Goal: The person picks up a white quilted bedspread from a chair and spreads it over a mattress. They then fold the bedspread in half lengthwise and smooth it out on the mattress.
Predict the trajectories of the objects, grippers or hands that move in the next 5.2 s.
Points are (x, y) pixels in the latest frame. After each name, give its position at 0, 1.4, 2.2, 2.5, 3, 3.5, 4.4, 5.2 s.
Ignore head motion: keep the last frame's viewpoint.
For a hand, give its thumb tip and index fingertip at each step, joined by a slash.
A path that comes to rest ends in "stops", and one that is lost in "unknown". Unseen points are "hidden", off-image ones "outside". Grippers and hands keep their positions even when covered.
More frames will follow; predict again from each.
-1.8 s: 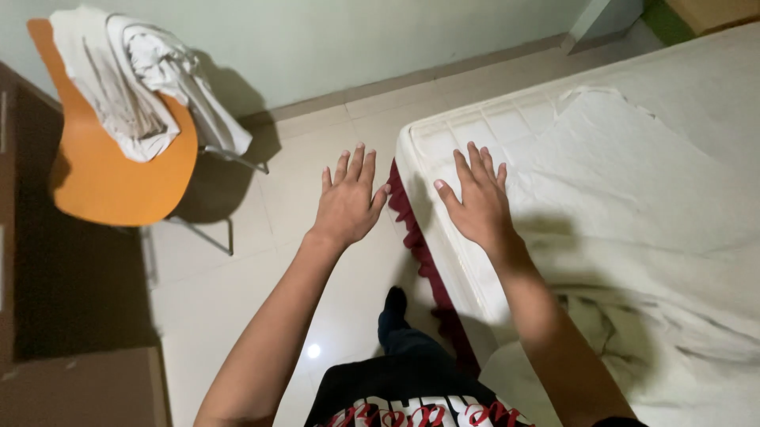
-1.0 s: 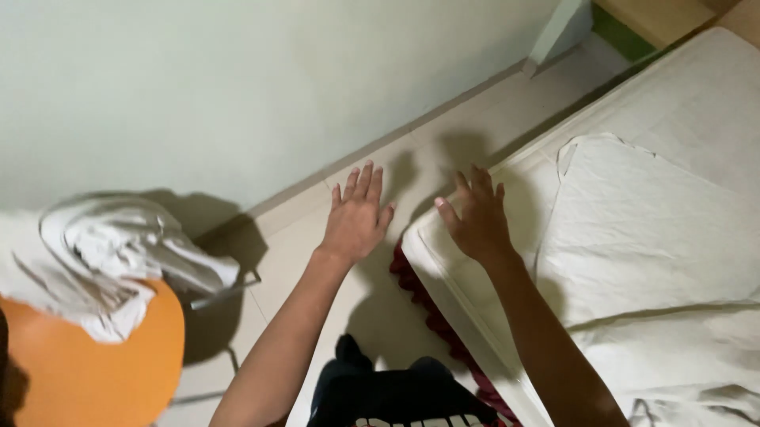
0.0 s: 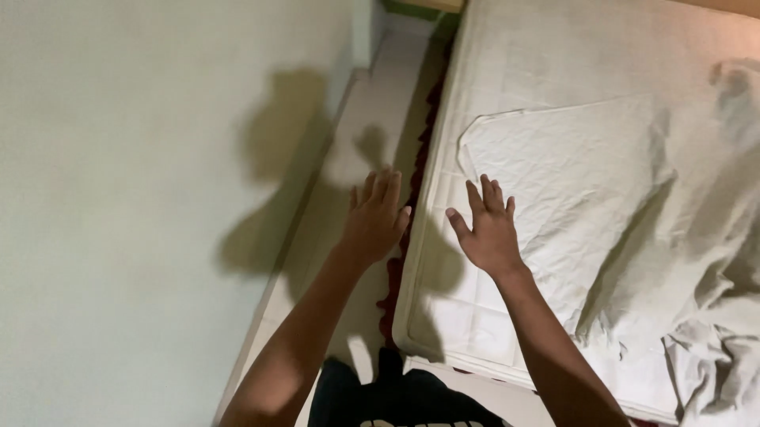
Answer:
white quilted bedspread: (641, 231) (641, 231) (641, 231) (641, 231) (641, 231) (641, 231) (571, 244) (570, 243)
left hand: (407, 209)/(394, 171) (466, 62)/(480, 38) (510, 58)/(540, 39) (507, 55)/(537, 39) (494, 61)/(524, 50) (489, 91)/(515, 81) (472, 159)/(496, 149) (480, 155)/(494, 151)
right hand: (449, 212)/(471, 183) (489, 98)/(523, 84) (518, 77)/(555, 83) (512, 78)/(546, 88) (494, 78)/(526, 89) (481, 119)/(518, 118) (478, 181)/(503, 175) (484, 186)/(502, 180)

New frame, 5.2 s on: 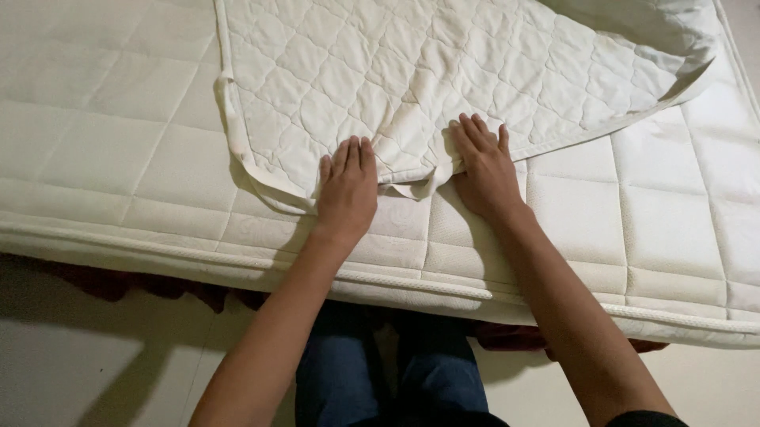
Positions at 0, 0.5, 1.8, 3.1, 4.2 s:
white quilted bedspread: (451, 71) (431, 78) (439, 77) (421, 74) (416, 69)
left hand: (367, 172)/(362, 139) (385, 175)/(393, 132) (467, 201)/(470, 123) (491, 221)/(472, 147) (457, 160)/(444, 124)
right hand: (453, 166)/(453, 123) (473, 171)/(458, 129) (514, 177)/(524, 123) (523, 212)/(527, 136) (513, 155)/(516, 119)

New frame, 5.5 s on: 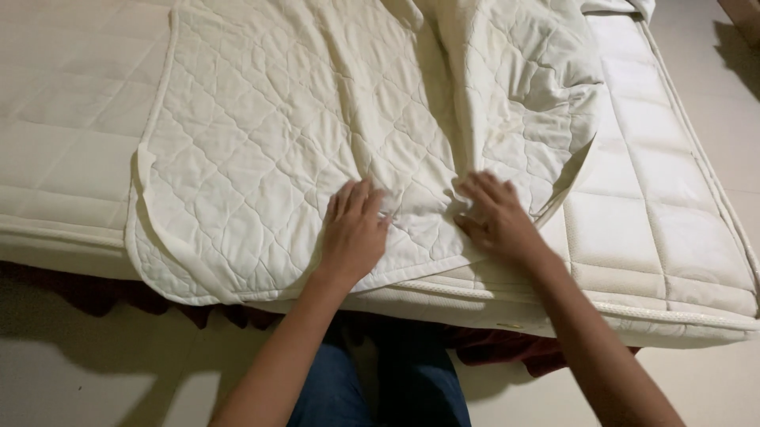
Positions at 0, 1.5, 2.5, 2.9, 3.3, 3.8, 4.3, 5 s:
white quilted bedspread: (368, 125) (370, 124) (372, 113) (360, 114) (359, 113) (368, 106) (364, 116) (351, 123)
left hand: (390, 219)/(380, 190) (390, 217)/(360, 174) (317, 211)/(296, 172) (306, 209)/(291, 169) (297, 206)/(289, 169) (280, 173)/(281, 141) (275, 160)/(285, 151) (221, 150)/(217, 144)
right hand: (455, 221)/(453, 187) (424, 221)/(435, 167) (339, 213)/(367, 161) (348, 204)/(374, 156) (347, 193)/(374, 157) (310, 179)/(341, 147) (329, 174)/(336, 170) (369, 166)/(376, 158)

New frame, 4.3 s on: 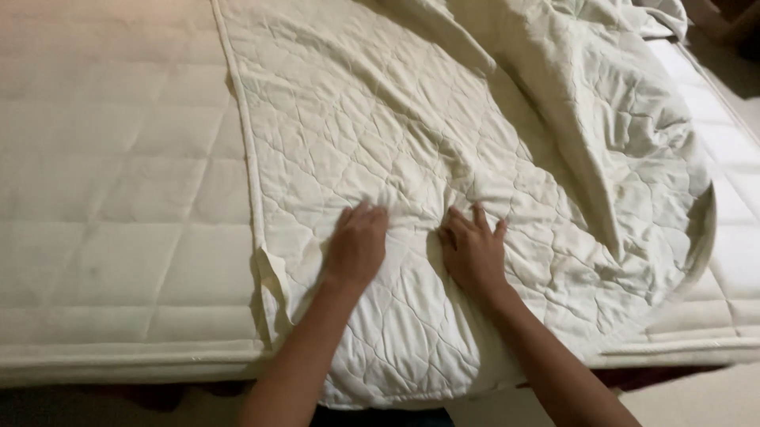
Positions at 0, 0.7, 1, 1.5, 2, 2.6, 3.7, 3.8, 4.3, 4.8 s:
white quilted bedspread: (475, 172) (467, 182) (460, 179) (446, 176) (448, 168) (447, 170) (425, 168) (426, 166) (436, 167) (438, 176)
left hand: (378, 226)/(383, 213) (323, 223)/(316, 217) (314, 215)/(312, 216) (261, 228)/(257, 221) (344, 230)/(334, 199) (398, 214)/(402, 205) (318, 222)/(311, 199) (340, 226)/(329, 188) (410, 220)/(401, 204) (395, 213)/(388, 206)
right hand: (441, 235)/(444, 229) (480, 221)/(486, 212) (478, 214)/(481, 205) (427, 223)/(432, 215) (427, 241)/(440, 207) (435, 229)/(444, 213) (389, 246)/(391, 209) (410, 245)/(412, 210) (466, 226)/(468, 206) (468, 218)/(469, 209)

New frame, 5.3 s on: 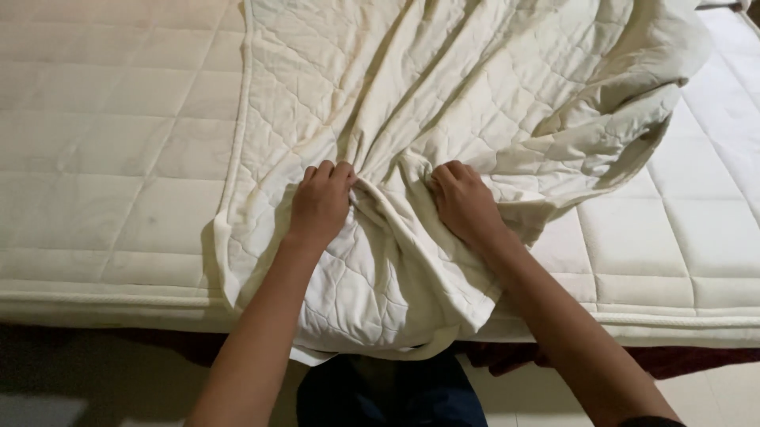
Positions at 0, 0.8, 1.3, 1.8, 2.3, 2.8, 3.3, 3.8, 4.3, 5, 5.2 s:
white quilted bedspread: (445, 130) (439, 141) (429, 130) (431, 116) (431, 111) (432, 123) (420, 125) (405, 81) stops
left hand: (352, 178)/(350, 178) (508, 323)/(489, 228) (420, 261)/(433, 202) (341, 229)/(337, 186) (319, 214)/(295, 178) (255, 215)/(222, 180) (204, 215)/(178, 186) (192, 207)/(171, 173) (217, 172)/(200, 145) (212, 172)/(208, 141) (203, 171)/(200, 138)
right hand: (432, 185)/(434, 180) (568, 250)/(550, 192) (523, 231)/(496, 185) (440, 225)/(418, 191) (374, 241)/(359, 189) (286, 188)/(286, 142) (242, 195)/(254, 149) (220, 180)/(241, 138) (244, 152)/(266, 118) (241, 165)/(262, 130) (241, 161)/(260, 128)

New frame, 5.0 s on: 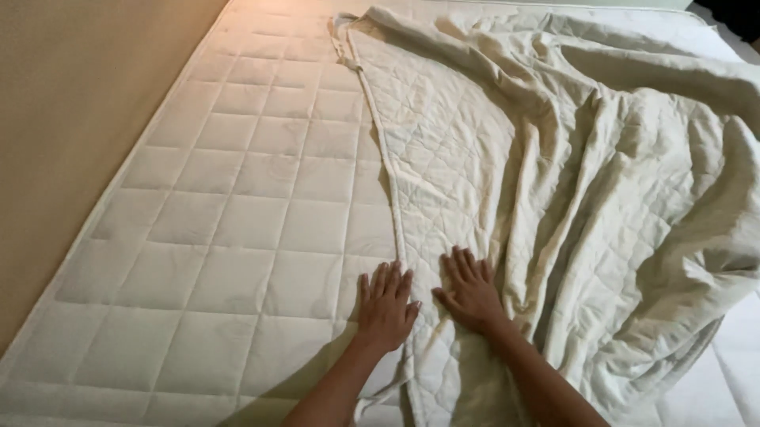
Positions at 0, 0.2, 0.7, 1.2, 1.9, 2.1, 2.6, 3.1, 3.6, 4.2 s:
white quilted bedspread: (558, 202) (558, 202) (569, 187) (559, 195) (565, 204) (550, 199) (524, 181) (507, 185) (503, 198) (486, 194)
left hand: (418, 303)/(408, 270) (411, 303)/(404, 269) (413, 272)/(407, 243) (401, 268)/(415, 248) (423, 274)/(403, 248) (429, 290)/(409, 263) (435, 295)/(409, 270) (422, 319)/(389, 299) (434, 352)/(404, 332) (399, 346)/(384, 344)
right hand: (435, 291)/(447, 254) (434, 287)/(446, 252) (436, 267)/(444, 234) (435, 270)/(443, 237) (437, 248)/(434, 220) (430, 244)/(407, 225) (423, 252)/(404, 239) (423, 278)/(399, 269) (420, 278)/(398, 267) (399, 269)/(395, 264)

